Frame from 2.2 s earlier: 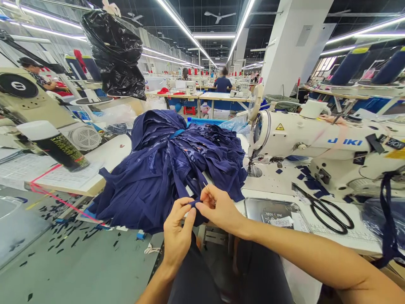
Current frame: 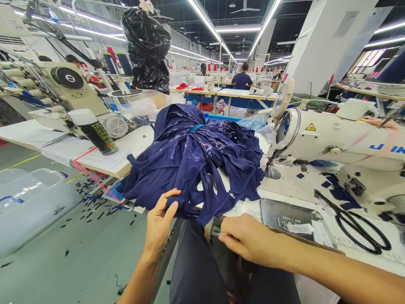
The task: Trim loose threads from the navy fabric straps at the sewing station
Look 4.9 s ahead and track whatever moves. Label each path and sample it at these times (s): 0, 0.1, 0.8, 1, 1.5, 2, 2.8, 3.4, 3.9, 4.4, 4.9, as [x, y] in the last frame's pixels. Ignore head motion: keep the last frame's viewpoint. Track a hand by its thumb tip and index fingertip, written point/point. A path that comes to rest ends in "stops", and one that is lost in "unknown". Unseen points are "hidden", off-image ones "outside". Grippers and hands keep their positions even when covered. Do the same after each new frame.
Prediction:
navy fabric garment with straps: [191, 194] [192, 196] [191, 195] [192, 196] [208, 191] [217, 190] [217, 189] [217, 190] [217, 190] [214, 187] [210, 186]
small wooden-handled thread pick: [216, 234] [216, 228] [229, 222] [234, 220] [244, 216] [235, 204] [222, 189] [222, 191] [221, 191] hidden hidden
left hand: [177, 201]/[179, 194] [177, 203]/[180, 197] [181, 197]/[173, 185] [181, 197]/[175, 186] [206, 205]/[207, 194] [220, 191]/[220, 197] [220, 188]/[221, 187] [221, 189]/[221, 189] [220, 189]/[219, 193] [217, 184]/[217, 183] [213, 186]/[215, 186]
right hand: [222, 240]/[229, 249] [222, 231]/[224, 237] [213, 226]/[208, 221] [207, 225]/[206, 222] [219, 192]/[222, 198] [238, 190]/[226, 182] [238, 196]/[226, 190] [239, 198]/[226, 193] [236, 200]/[225, 191] [227, 194]/[215, 187] [223, 193]/[214, 185]

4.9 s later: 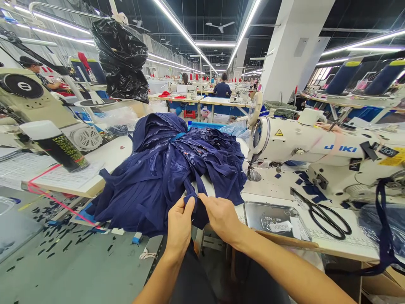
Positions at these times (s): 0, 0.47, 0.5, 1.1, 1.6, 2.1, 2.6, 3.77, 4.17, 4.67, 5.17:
navy fabric garment with straps: [193, 198] [191, 197] [191, 197] [188, 199] [193, 196] [192, 195] [192, 195] [181, 194] [188, 195] [190, 196] [190, 199]
small wooden-handled thread pick: hidden hidden hidden [229, 218] hidden hidden hidden [245, 243] [218, 217] [193, 195] [192, 200]
left hand: [196, 198]/[198, 196] [194, 199]/[197, 202] [195, 200]/[198, 203] [189, 194]/[189, 197] [193, 200]/[197, 203] [195, 200]/[196, 211] [195, 201]/[195, 214] [172, 192]/[170, 202] [185, 192]/[190, 198] [189, 193]/[192, 200] [190, 197]/[189, 206]
right hand: [207, 203]/[198, 196] [202, 203]/[193, 200] [201, 202]/[192, 202] [234, 184]/[224, 181] [206, 205]/[197, 194] [206, 205]/[198, 196] [204, 206]/[196, 196] [245, 211]/[235, 201] [205, 201]/[194, 192] [205, 200]/[195, 193] [203, 204]/[195, 200]

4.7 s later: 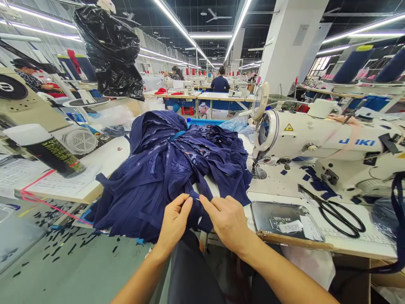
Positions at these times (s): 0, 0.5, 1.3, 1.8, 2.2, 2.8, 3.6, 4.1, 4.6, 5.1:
navy fabric garment with straps: [194, 201] [195, 203] [195, 204] [194, 205] [194, 205] [195, 205] [192, 205] [195, 208] [194, 212] [195, 206]
left hand: [194, 198]/[197, 205] [195, 202]/[195, 211] [197, 200]/[196, 209] [195, 203]/[195, 210] [194, 203]/[194, 210] [194, 204]/[197, 211] [189, 203]/[192, 211] [193, 207]/[196, 215] [195, 213]/[189, 228] [196, 204]/[201, 208]
right hand: [211, 205]/[200, 197] [209, 209]/[201, 204] [212, 209]/[202, 204] [209, 210]/[200, 205] [210, 210]/[200, 205] [208, 207]/[199, 206] [219, 197]/[213, 193] [201, 205]/[205, 210] [207, 203]/[207, 210] [202, 202]/[200, 208]

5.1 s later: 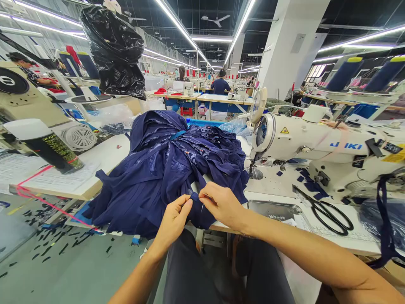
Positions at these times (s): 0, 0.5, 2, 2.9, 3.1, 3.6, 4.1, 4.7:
navy fabric garment with straps: [196, 202] [198, 200] [194, 200] [197, 208] [201, 209] [204, 209] [204, 209] [188, 206]
left hand: [196, 200]/[200, 204] [199, 203]/[201, 208] [195, 201]/[196, 208] [193, 211]/[200, 216] [198, 212]/[205, 211] [201, 212]/[207, 216] [198, 212]/[203, 221] [180, 216]/[182, 214]
right hand: [202, 198]/[200, 203] [205, 202]/[203, 206] [197, 203]/[200, 205] [207, 216]/[206, 215] [211, 216]/[208, 217] [212, 205]/[209, 208] [218, 203]/[219, 207] [235, 194]/[234, 203]

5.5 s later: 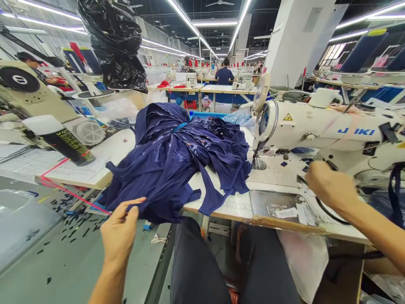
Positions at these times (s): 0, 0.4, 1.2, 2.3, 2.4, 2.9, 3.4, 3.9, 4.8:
navy fabric garment with straps: [174, 196] [178, 201] [181, 205] [214, 194] [207, 195] [210, 185] stops
left hand: [143, 208]/[149, 207] [157, 209]/[161, 196] [162, 236]/[164, 245] [216, 216]/[216, 199] [206, 215]/[209, 204] [212, 194]/[212, 203] [210, 192]/[211, 203] [212, 193]/[214, 202] [210, 191]/[211, 201]
right hand: [300, 176]/[305, 183] [285, 212]/[288, 217] [226, 254]/[215, 249] [249, 268]/[241, 267] [235, 274]/[231, 263] [238, 211]/[226, 198] [227, 196]/[215, 187] stops

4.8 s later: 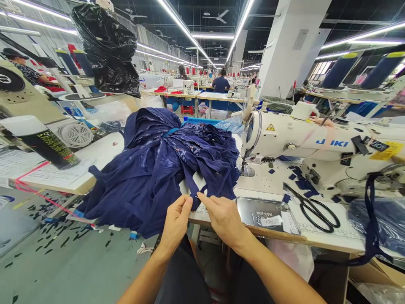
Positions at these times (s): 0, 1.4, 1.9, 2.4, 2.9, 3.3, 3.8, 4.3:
left hand: [194, 198]/[195, 208] [194, 197]/[194, 209] [192, 199]/[191, 212] [201, 203]/[199, 217] [190, 197]/[192, 208] [196, 199]/[193, 211] [201, 200]/[200, 212] [204, 200]/[201, 214]
right hand: [209, 203]/[197, 195] [203, 203]/[191, 195] [204, 206]/[193, 196] [196, 202]/[187, 197] [212, 215]/[198, 202] [212, 222]/[201, 209] [217, 220]/[205, 210] [216, 220]/[205, 210]

